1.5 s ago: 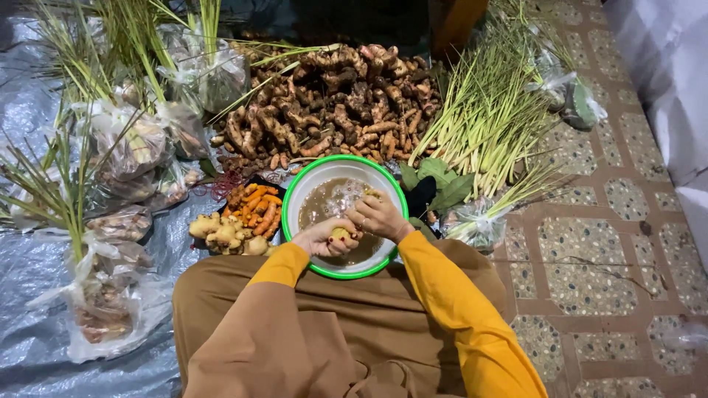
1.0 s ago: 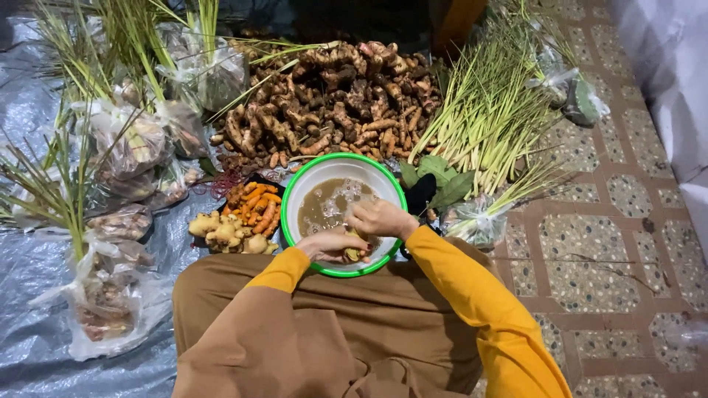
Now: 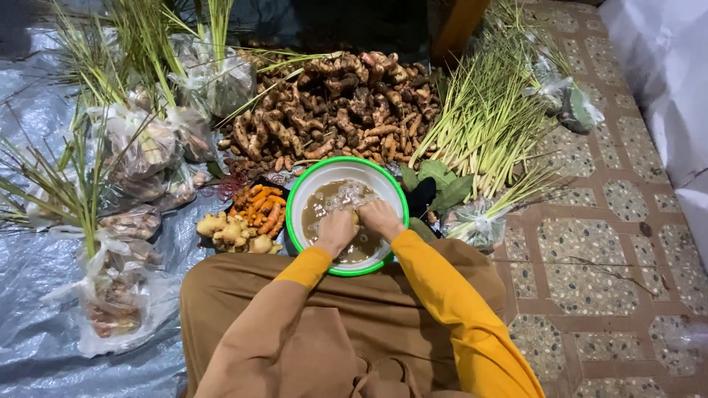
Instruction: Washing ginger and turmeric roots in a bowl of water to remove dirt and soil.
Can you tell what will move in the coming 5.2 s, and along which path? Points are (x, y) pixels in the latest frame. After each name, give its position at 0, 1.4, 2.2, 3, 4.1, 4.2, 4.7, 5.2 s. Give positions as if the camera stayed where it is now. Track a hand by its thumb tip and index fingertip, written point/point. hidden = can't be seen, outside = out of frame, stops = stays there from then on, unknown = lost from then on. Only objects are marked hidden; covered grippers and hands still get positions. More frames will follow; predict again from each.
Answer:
yellow cloth: (355, 219) (344, 246) (354, 226) (362, 217) (360, 215) (358, 213) (347, 206) (349, 207)
left hand: (358, 227)/(348, 215) (357, 244)/(342, 242) (358, 241)/(351, 235) (349, 211)/(354, 204) (343, 203)/(362, 188) (342, 203)/(355, 190) (347, 227)/(338, 205) (353, 228)/(343, 210)
right hand: (362, 218)/(366, 218) (353, 218)/(339, 211) (361, 229)/(364, 223) (362, 228)/(360, 226) (351, 228)/(353, 225) (351, 225)/(351, 219) (354, 214)/(359, 183) (379, 192)/(366, 198)

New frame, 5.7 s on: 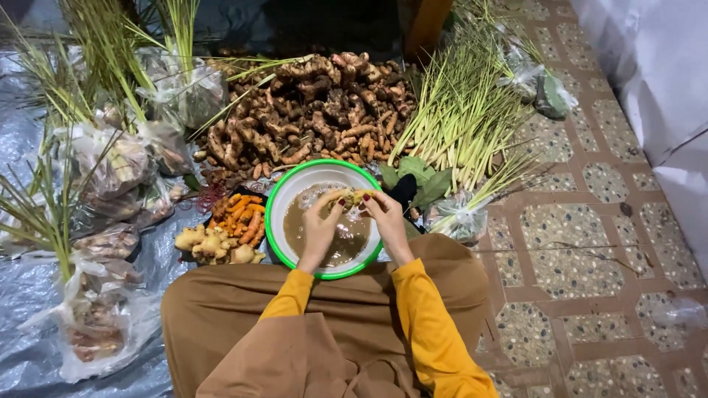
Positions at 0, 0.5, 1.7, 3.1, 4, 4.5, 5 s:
yellow cloth: (351, 198) (359, 200) (395, 206) (442, 183) (416, 221) (425, 201) (435, 207)
orange turmeric root: (297, 155) (297, 155) (297, 155) (297, 155) (297, 155) (296, 148) (352, 173)
left hand: (345, 204)/(346, 195) (358, 213)/(355, 212) (371, 179)/(371, 177) (323, 180)/(323, 178) (298, 172)/(290, 156) (298, 164)/(290, 164) (368, 196)/(365, 194)
right hand: (364, 196)/(362, 193) (366, 195)/(361, 190) (440, 217)/(436, 210) (446, 179)/(455, 175) (441, 207)/(437, 198) (456, 188)/(442, 190) (473, 198)/(454, 184)

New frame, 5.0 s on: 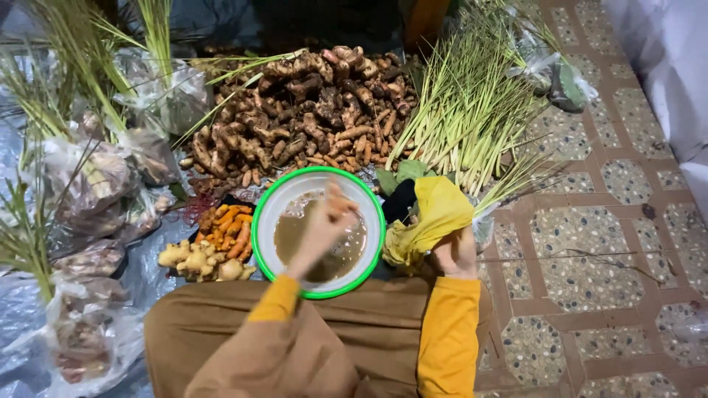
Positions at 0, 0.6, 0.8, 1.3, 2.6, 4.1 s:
yellow cloth: (429, 221) (400, 259) (395, 260) (389, 274) (398, 255) (397, 255)
orange turmeric root: (335, 199) (354, 238) (349, 235) (352, 240) (325, 249) (327, 252)
left hand: (356, 217)/(353, 214) (370, 249)/(367, 252) (367, 240)/(366, 244) (376, 250)/(366, 251) (329, 256)/(326, 248) (326, 256)/(320, 249)
right hand: (470, 212)/(450, 196) (454, 227)/(450, 225) (446, 262)/(449, 263) (414, 272)/(414, 264) (405, 259)/(405, 234) (413, 234)/(409, 229)

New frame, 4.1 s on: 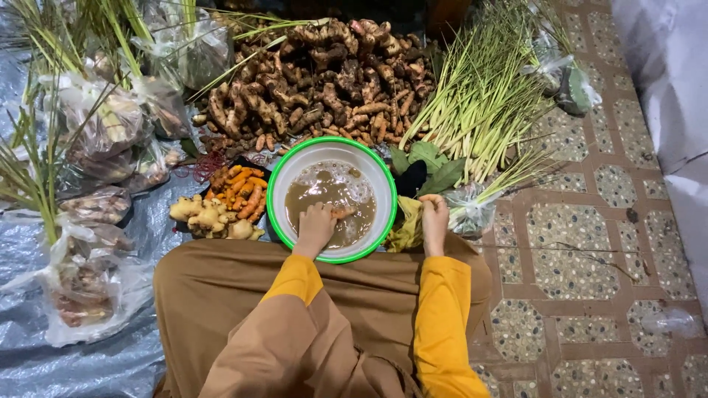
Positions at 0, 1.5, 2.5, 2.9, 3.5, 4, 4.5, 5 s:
left hand: (334, 221)/(329, 213) (339, 215)/(338, 213) (330, 215)/(333, 211) (327, 212)/(330, 210) (340, 222)/(332, 212) (342, 217)/(332, 211) (337, 216)/(327, 207) (333, 210)/(322, 201)
right hand: (424, 206)/(420, 200) (431, 199)/(430, 198) (358, 213)/(358, 188) (353, 219)/(350, 204) (356, 205)/(362, 218) (355, 207)/(352, 209) (352, 213)/(348, 215) (352, 214)/(347, 207)

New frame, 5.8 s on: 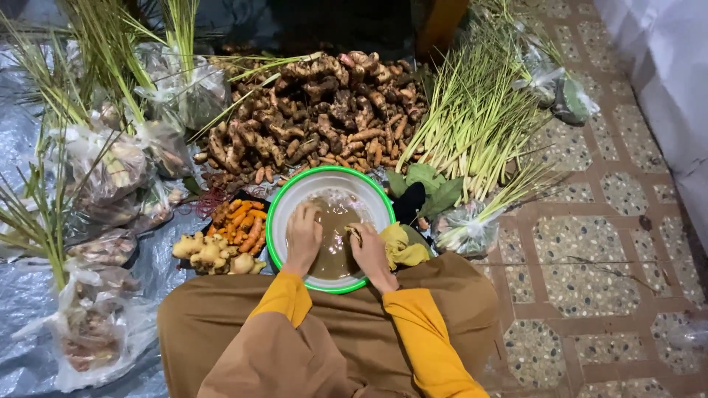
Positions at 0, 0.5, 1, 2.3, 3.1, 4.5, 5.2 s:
slender knobby ginger root: hidden hidden hidden hidden (252, 126) (323, 216) (319, 207)
left hand: (313, 224)/(321, 214) (321, 226)/(323, 199) (309, 208)/(318, 188) (257, 147)/(247, 143) (257, 145)/(239, 130) (310, 226)/(309, 206) (250, 164)/(224, 145)

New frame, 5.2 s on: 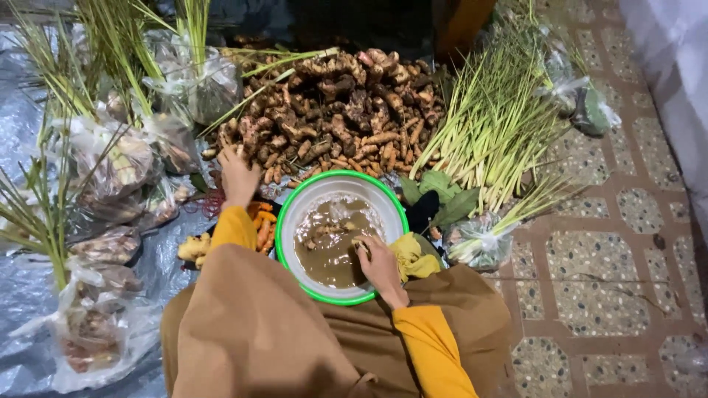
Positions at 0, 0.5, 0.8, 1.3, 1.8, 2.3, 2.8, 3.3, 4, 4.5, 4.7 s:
thick knobby ginger root: (228, 140) (229, 138) (236, 134) (329, 215) (347, 254) (354, 232) (344, 245) (355, 231) (353, 231) (352, 227) (350, 234)
left hand: (256, 165)/(230, 144) (261, 156)/(242, 138) (245, 152)/(234, 144) (322, 237)/(322, 224) (340, 270)/(338, 251) (354, 250)/(347, 235) (338, 267)/(326, 264) (349, 256)/(348, 237) (346, 232)/(349, 222) (348, 250)/(339, 230) (350, 261)/(338, 255)
right hand: (359, 252)/(353, 242) (360, 251)/(353, 242) (360, 252)/(354, 243) (375, 240)/(370, 232) (382, 237)/(377, 229) stops

